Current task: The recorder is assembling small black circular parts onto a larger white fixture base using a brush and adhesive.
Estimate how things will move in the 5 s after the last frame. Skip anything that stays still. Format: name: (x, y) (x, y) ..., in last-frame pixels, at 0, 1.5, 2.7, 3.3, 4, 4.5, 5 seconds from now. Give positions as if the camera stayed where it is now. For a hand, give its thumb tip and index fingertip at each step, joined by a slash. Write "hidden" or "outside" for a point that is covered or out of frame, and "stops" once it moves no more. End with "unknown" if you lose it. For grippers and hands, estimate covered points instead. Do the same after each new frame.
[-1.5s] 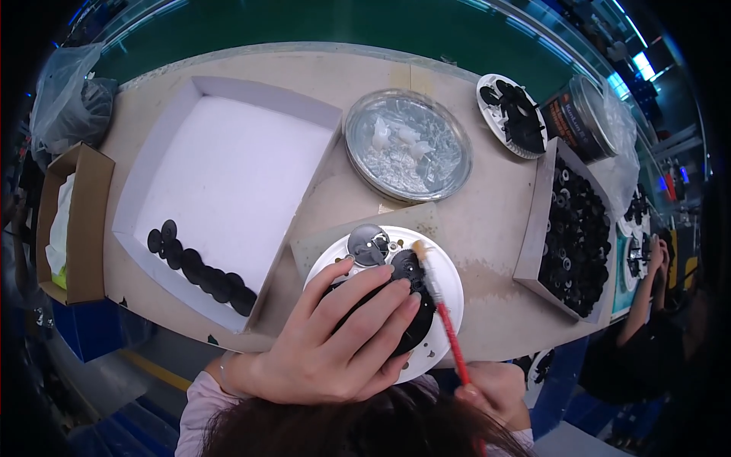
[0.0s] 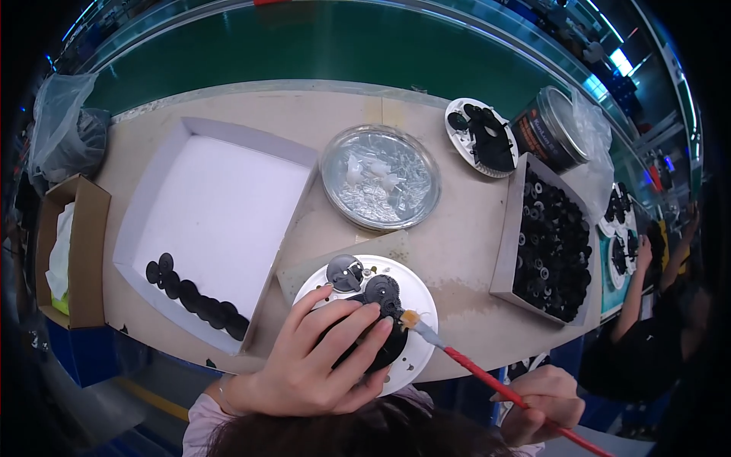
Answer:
red-handled brush: (493, 384) (444, 241) (443, 241) (450, 213) (424, 219) (441, 227) (442, 220)
white round base with black gear housing: (368, 322) (363, 358) (361, 31) (318, 10) stops
left hand: (374, 369)/(390, 329) (374, 353)/(347, 304) (350, 51)/(340, 22) (304, 71)/(294, 32) (340, 125)/(329, 128) (372, 122)/(370, 122) (407, 89)/(400, 95)
right hand: (524, 420)/(536, 393) (447, 241)/(435, 225) (443, 237)/(463, 226) (459, 214)/(470, 202) (447, 248)/(455, 231) (467, 252)/(467, 242) (463, 241)/(470, 221)

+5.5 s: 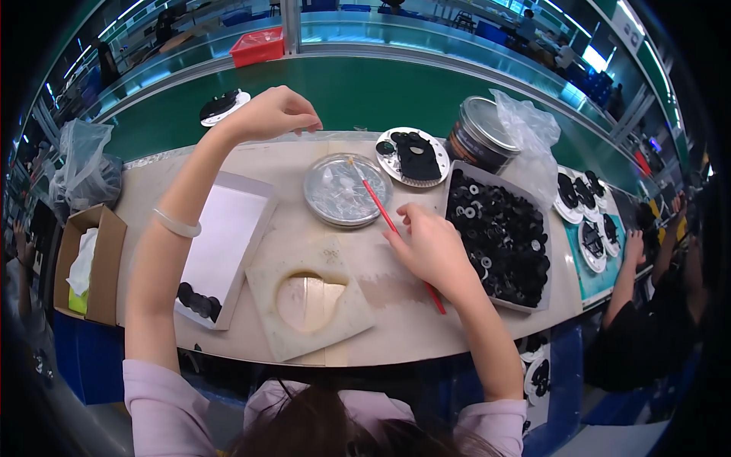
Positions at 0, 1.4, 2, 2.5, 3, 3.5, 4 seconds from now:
red-handled brush: (395, 231) (408, 222) stops
white round base with black gear housing: hidden (570, 356) (319, 303) (310, 308) (314, 311) (326, 316) (335, 318)
left hand: (316, 121)/(312, 127) (234, 262)/(242, 251) (320, 330)/(316, 270) (323, 340)/(312, 289) (330, 345)/(309, 275) (335, 337)/(316, 292) (345, 335)/(331, 291)
right hand: (392, 237)/(405, 218) (580, 384)/(597, 361) (343, 328)/(374, 259) (369, 310)/(363, 265) (374, 268)/(365, 250) (242, 264)/(229, 250) (231, 282)/(234, 268)

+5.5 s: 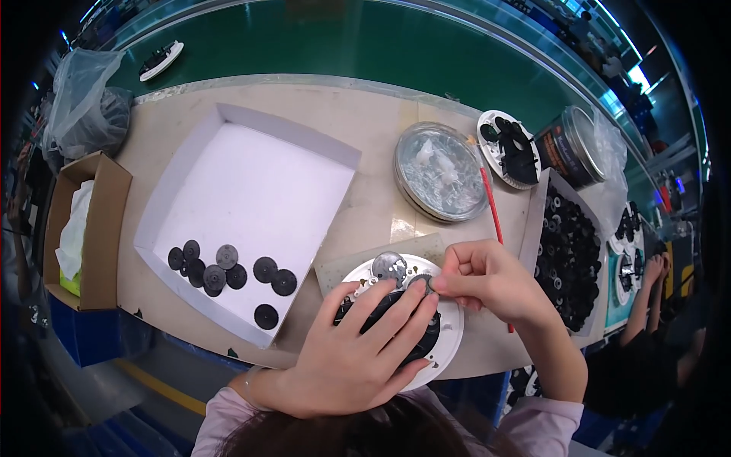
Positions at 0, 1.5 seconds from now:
left hand: (419, 360)/(430, 304) (393, 354)/(412, 305)
right hand: (428, 283)/(449, 291) (571, 238)/(573, 223)

